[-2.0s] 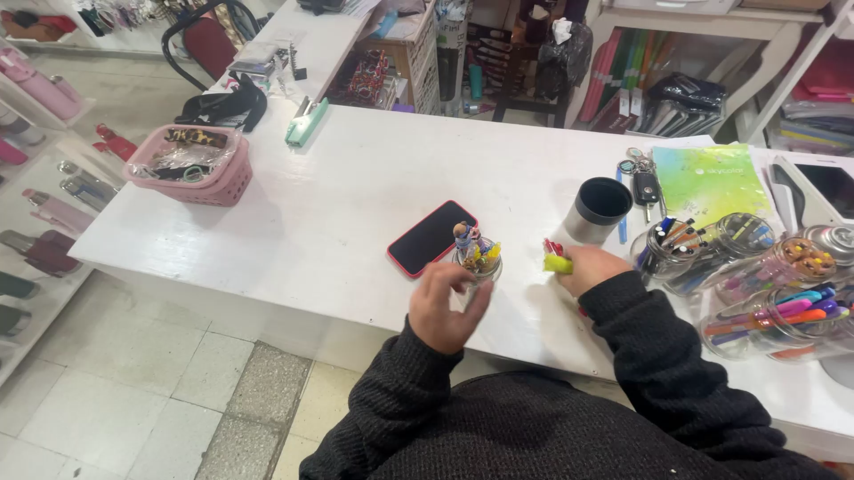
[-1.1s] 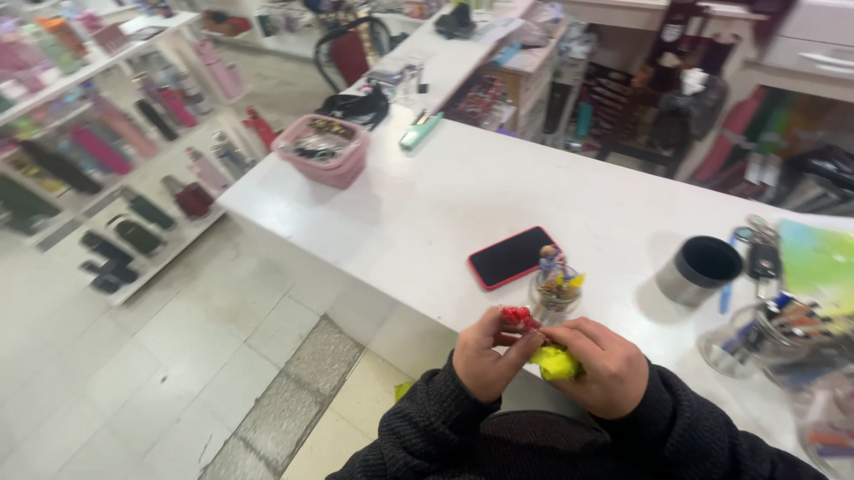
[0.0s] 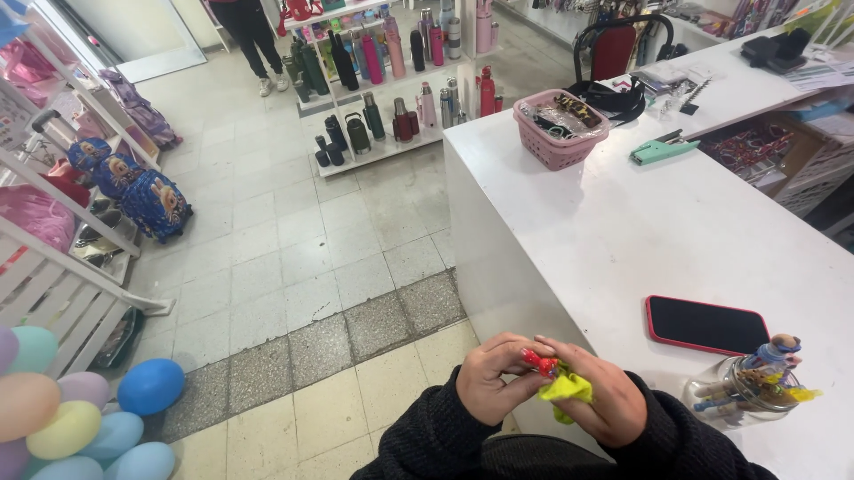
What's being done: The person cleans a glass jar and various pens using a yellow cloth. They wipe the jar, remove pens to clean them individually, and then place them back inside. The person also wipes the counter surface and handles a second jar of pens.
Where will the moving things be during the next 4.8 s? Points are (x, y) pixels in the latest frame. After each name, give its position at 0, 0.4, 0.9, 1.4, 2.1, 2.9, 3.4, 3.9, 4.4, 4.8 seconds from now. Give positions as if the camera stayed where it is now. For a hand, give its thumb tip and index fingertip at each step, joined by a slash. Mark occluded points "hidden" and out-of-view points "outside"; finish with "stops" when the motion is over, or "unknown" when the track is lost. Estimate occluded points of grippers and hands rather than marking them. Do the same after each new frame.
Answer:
left hand: (547, 381)/(549, 353) (553, 381)/(550, 352) (552, 378)/(548, 348) (553, 376)/(548, 351) (554, 378)/(547, 355) (541, 369)/(539, 339) (538, 371)/(533, 334) (513, 351)/(525, 346) stops
right hand: (547, 398)/(540, 340) (550, 403)/(545, 376) (551, 406)/(542, 375) (551, 404)/(544, 377) (550, 406)/(545, 381) (552, 407)/(543, 371) (554, 406)/(544, 368) (555, 412)/(547, 376) stops

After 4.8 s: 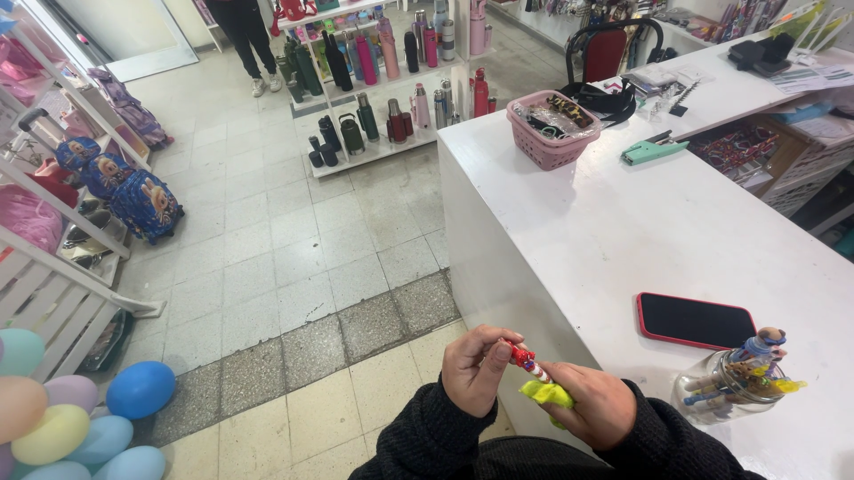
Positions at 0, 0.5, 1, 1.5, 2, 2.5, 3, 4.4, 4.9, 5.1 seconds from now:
striped pen with red figure topper: (528, 364) (529, 365) (530, 368) (530, 372) (557, 374) (575, 373) (577, 369) (815, 461) outside outside
yellow cloth: (546, 395) (547, 396) (549, 397) (550, 397) (576, 400) (587, 397) (591, 397) outside (830, 442) (830, 442)
left hand: (508, 348)/(519, 341) (510, 349)/(520, 341) (512, 352)/(522, 345) (513, 355)/(525, 347) (561, 386)/(565, 361) (573, 384)/(587, 364) (579, 381)/(594, 360) (825, 453)/(823, 412) (792, 393)/(801, 385) (770, 402)/(786, 390)
right hand: (545, 407)/(538, 376) (543, 407)/(538, 376) (543, 408)/(539, 374) (537, 406)/(539, 375) (553, 405)/(562, 400) (566, 401)/(565, 386) (571, 406)/(573, 394) (783, 473)/(787, 441) (829, 473)/(848, 443) outside

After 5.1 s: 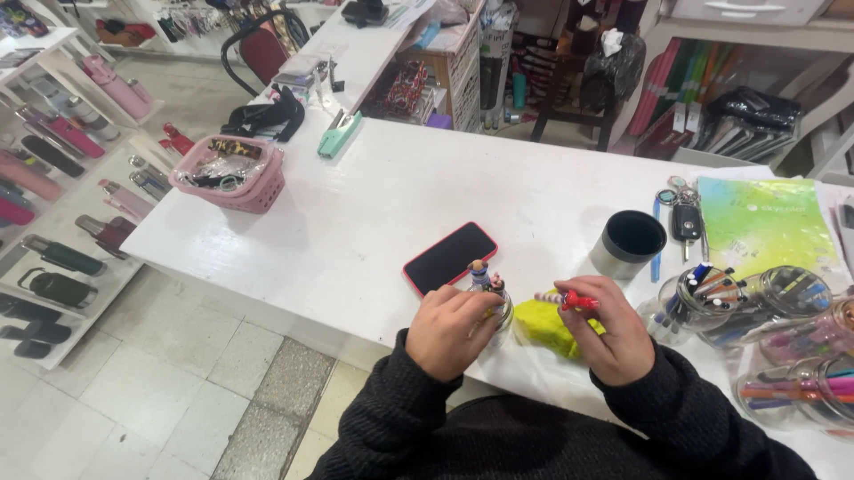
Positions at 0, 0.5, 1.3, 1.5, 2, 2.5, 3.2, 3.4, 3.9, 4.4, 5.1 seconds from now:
striped pen with red figure topper: (567, 300) (535, 316) (526, 315) (528, 312) (486, 325) (463, 330) stops
glass jar of character pens: (490, 304) (486, 301) (487, 308) (485, 309) (483, 323) (478, 320) stops
left hand: (499, 313)/(500, 298) (505, 312)/(502, 298) (494, 306)/(495, 303) (490, 307)/(493, 308) (483, 308)/(482, 303) (475, 313)/(482, 306) (464, 305)/(460, 281) (465, 308)/(464, 301) (444, 307)/(450, 276) (474, 306)/(461, 288) (473, 306)/(466, 286)
right hand: (566, 308)/(561, 283) (556, 308)/(593, 251) (549, 295)/(574, 240) (549, 293)/(574, 239) (512, 310)/(502, 272) (498, 304)/(493, 277) (496, 301)/(493, 279) (502, 288)/(494, 274) (493, 337)/(503, 289) (494, 297)/(496, 293) (487, 289)/(490, 283)

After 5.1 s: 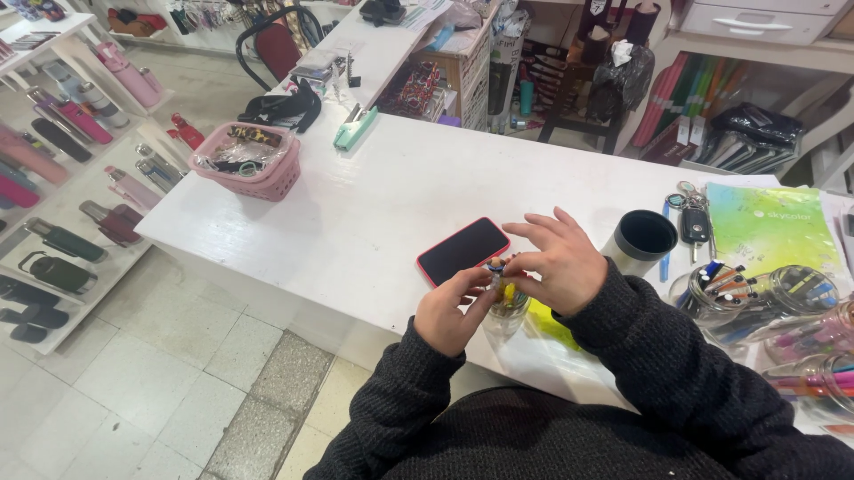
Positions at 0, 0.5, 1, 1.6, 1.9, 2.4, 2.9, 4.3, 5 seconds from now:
striped pen with red figure topper: (526, 289) (526, 289) (526, 289) (526, 289) (526, 289) (526, 289) (526, 289) (362, 360) (612, 370)
yellow cloth: (550, 324) (550, 324) (550, 324) (550, 324) (550, 324) (550, 324) (548, 311) (436, 355) (593, 411)
glass jar of character pens: (506, 304) (506, 304) (506, 304) (506, 304) (506, 304) (506, 304) (503, 294) (388, 354) (571, 363)
left hand: (497, 292)/(490, 273) (492, 291)/(482, 271) (495, 295)/(482, 274) (502, 306)/(491, 267) (509, 302)/(492, 289) (469, 279)/(471, 271) (522, 326)/(480, 256) (421, 393)/(382, 317) (579, 405)/(563, 322)
right hand: (509, 277)/(512, 271) (504, 272)/(510, 266) (507, 266)/(514, 263) (510, 270)/(515, 265) (511, 266)/(515, 262) (525, 255)/(523, 248) (550, 333)/(550, 293) (460, 318)/(423, 335) (610, 359)/(570, 362)

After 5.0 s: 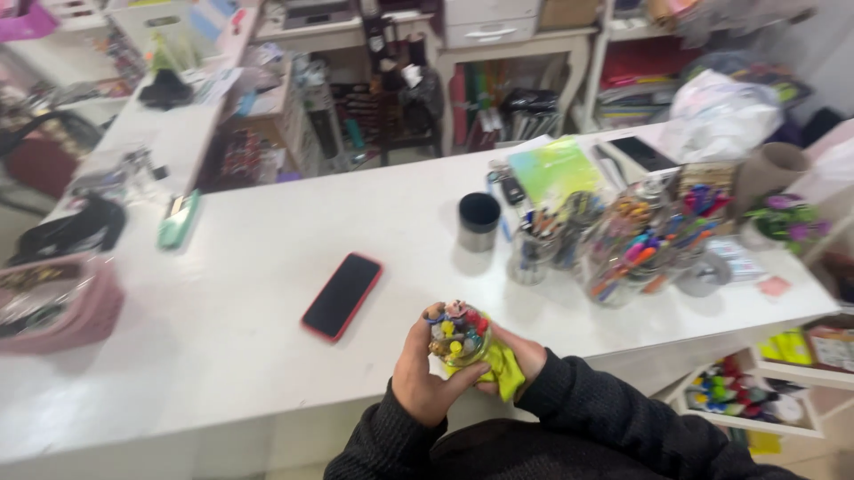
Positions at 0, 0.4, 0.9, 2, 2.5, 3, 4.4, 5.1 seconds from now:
striped pen with red figure topper: (476, 324) (575, 275) (627, 259) (618, 246) (618, 246) (618, 246) hidden hidden
yellow cloth: (499, 368) (583, 350) (603, 343) (539, 339) (470, 312) (422, 329) (500, 372) outside
glass jar of character pens: (459, 337) (548, 293) (593, 277) (582, 266) stops
smartphone in red case: (342, 296) (342, 296) (342, 296) (342, 296) (342, 296) (348, 285) (404, 282) (404, 282)
left hand: (483, 369)/(439, 307) (569, 323)/(526, 269) (605, 306)/(570, 249) (510, 315)/(502, 309) (435, 346)/(427, 337) (366, 302)/(340, 277) (502, 330)/(498, 305) outside
right hand: (495, 320)/(470, 339) (592, 325)/(569, 338) (609, 341)/(591, 334) (554, 361)/(532, 336) (482, 338)/(465, 300) (438, 349)/(424, 321) (524, 390)/(514, 374) outside

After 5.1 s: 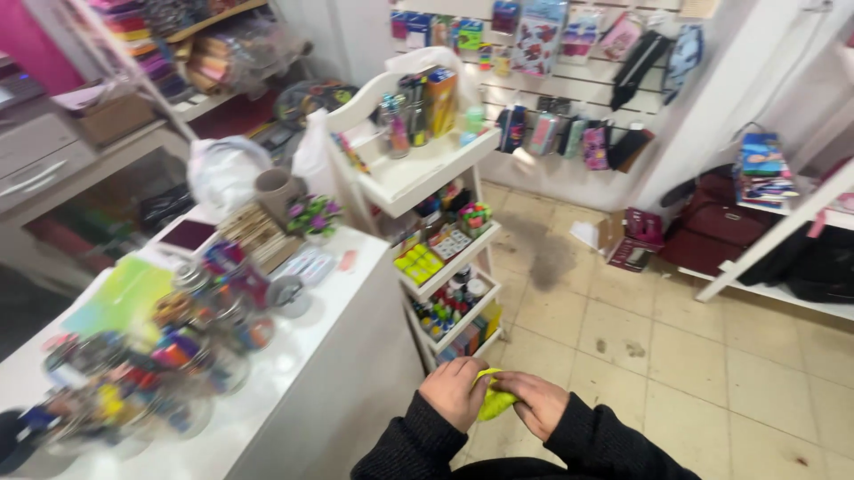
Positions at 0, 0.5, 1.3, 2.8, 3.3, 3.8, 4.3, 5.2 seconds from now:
yellow cloth: (492, 396) (537, 284) (466, 173) outside outside outside outside outside
glass jar of blue-topped pens: (395, 129) (395, 129) (392, 130) outside outside outside outside outside
left hand: (483, 379)/(484, 367) (495, 259)/(493, 248) (409, 128)/(382, 125) outside outside outside outside outside
right hand: (520, 405)/(496, 385) (567, 302)/(547, 279) (489, 181)/(467, 169) outside outside outside outside outside

